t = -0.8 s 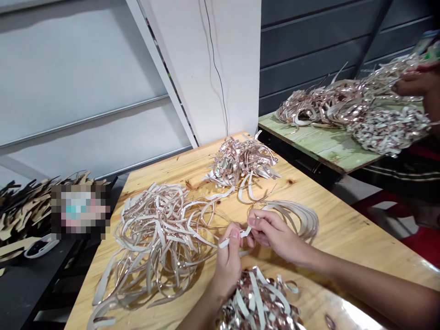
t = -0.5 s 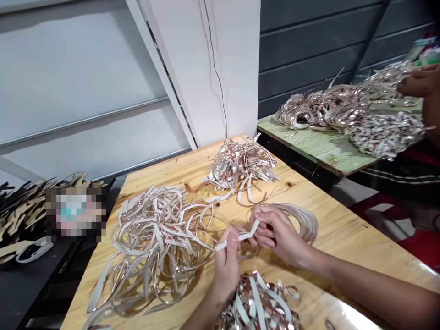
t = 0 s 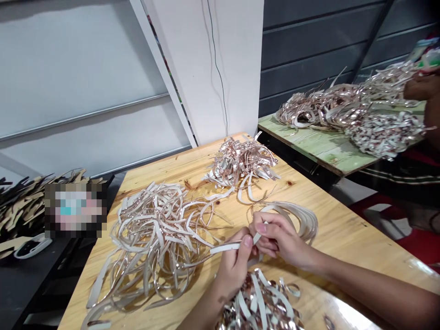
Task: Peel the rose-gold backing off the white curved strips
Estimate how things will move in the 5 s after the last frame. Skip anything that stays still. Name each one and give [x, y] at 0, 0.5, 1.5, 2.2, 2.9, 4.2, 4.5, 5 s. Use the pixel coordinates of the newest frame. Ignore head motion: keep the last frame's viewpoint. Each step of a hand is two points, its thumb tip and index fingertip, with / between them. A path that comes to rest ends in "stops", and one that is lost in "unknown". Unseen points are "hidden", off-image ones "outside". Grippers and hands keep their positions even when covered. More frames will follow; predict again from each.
white strip with rose-gold backing: [245, 243] [247, 239] [234, 235] [236, 238] [235, 233] [228, 232] [231, 235] [231, 236]
left hand: [247, 235]/[256, 251] [247, 232]/[251, 250] [229, 236]/[244, 239] [237, 229]/[242, 246] [232, 226]/[244, 239] [222, 227]/[236, 228] [238, 230]/[245, 238] [237, 227]/[246, 240]
right hand: [254, 225]/[264, 242] [258, 204]/[269, 219] [245, 226]/[249, 235] [245, 229]/[251, 239] [251, 214]/[260, 225] unknown

